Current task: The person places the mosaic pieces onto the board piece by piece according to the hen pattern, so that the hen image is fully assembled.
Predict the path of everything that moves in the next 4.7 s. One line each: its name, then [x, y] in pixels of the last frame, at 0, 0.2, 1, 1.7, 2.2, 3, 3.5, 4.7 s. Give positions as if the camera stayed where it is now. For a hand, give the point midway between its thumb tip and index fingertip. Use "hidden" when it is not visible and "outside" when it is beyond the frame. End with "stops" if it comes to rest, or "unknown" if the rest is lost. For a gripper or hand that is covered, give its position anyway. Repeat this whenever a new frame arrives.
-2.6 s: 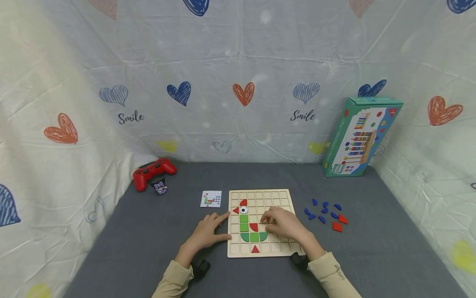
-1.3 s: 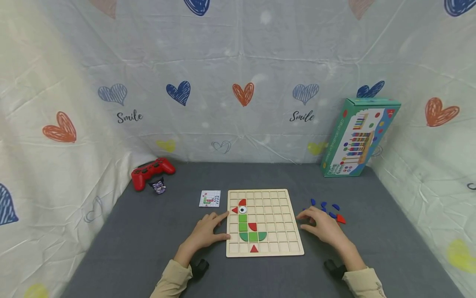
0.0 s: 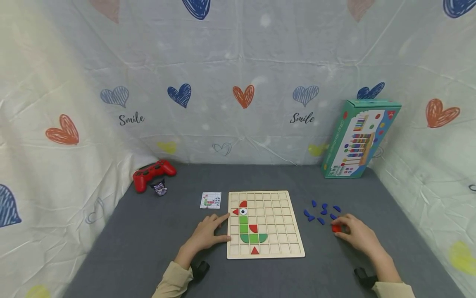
red square mosaic piece: [336, 228] [337, 228] [335, 228] [333, 227] [320, 224] [292, 222] [278, 222] [263, 228]
right hand: [331, 231] [332, 232] [334, 232] [331, 229] [318, 225] [290, 223] [275, 223] [260, 229]

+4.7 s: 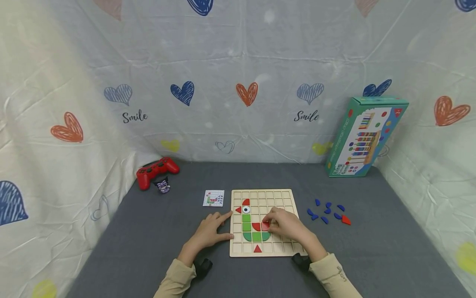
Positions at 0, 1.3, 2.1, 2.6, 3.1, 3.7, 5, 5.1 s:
red quarter-circle mosaic piece: [346, 220] [346, 220] [346, 220] [346, 220] [346, 220] [347, 222] [337, 222] [334, 222]
right hand: [263, 227] [275, 225] [303, 220] [324, 218] [335, 220] [343, 224] [334, 224] [331, 223]

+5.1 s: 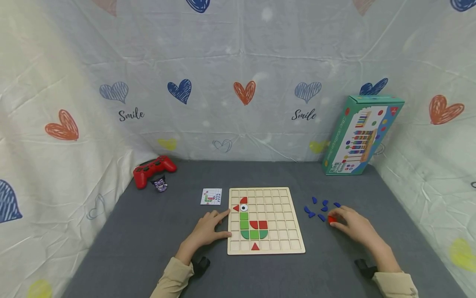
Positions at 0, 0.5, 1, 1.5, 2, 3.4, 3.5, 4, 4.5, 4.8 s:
red quarter-circle mosaic piece: [331, 219] [314, 216] [300, 216] [288, 217] [278, 219] [271, 224] stops
right hand: [328, 221] [311, 218] [296, 218] [285, 220] [274, 222] [267, 225] [267, 224] [271, 221] [283, 218] [292, 215]

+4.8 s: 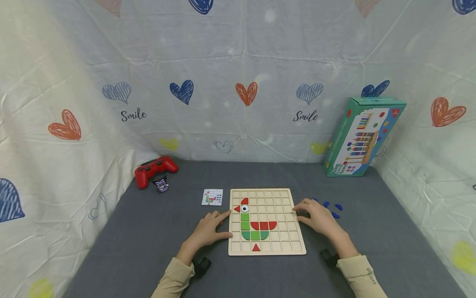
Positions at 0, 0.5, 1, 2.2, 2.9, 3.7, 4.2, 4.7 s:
small blue mosaic piece: [308, 210] [308, 210] [307, 210] [303, 210] [290, 212] [277, 215] stops
right hand: [294, 216] [303, 212] [304, 213] [299, 210] [286, 214] [273, 217] stops

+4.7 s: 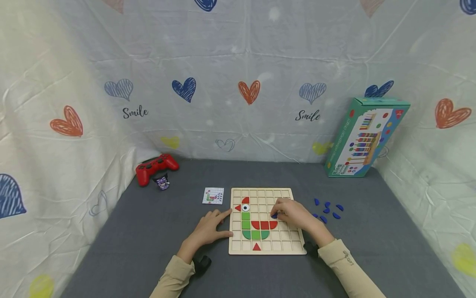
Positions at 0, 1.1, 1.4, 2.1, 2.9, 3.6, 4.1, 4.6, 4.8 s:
small blue mosaic piece: hidden hidden hidden hidden [317, 201] [316, 202] [314, 202] [305, 200] [301, 201]
right hand: [272, 216] [272, 218] [272, 218] [285, 213] [308, 205] [314, 204] [312, 204] [302, 203] [299, 203]

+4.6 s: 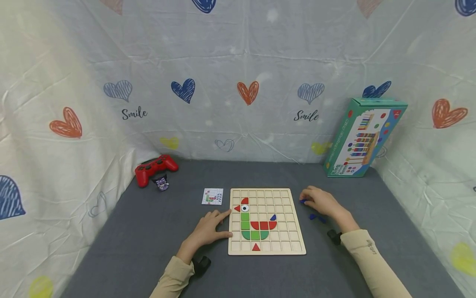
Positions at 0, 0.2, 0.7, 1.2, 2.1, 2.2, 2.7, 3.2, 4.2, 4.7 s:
small blue mosaic piece: [304, 200] [300, 201] [289, 203] [281, 207] stops
right hand: [301, 203] [298, 203] [287, 206] [278, 208] [279, 209] [278, 209] [283, 207] [296, 209] [311, 222] [308, 215]

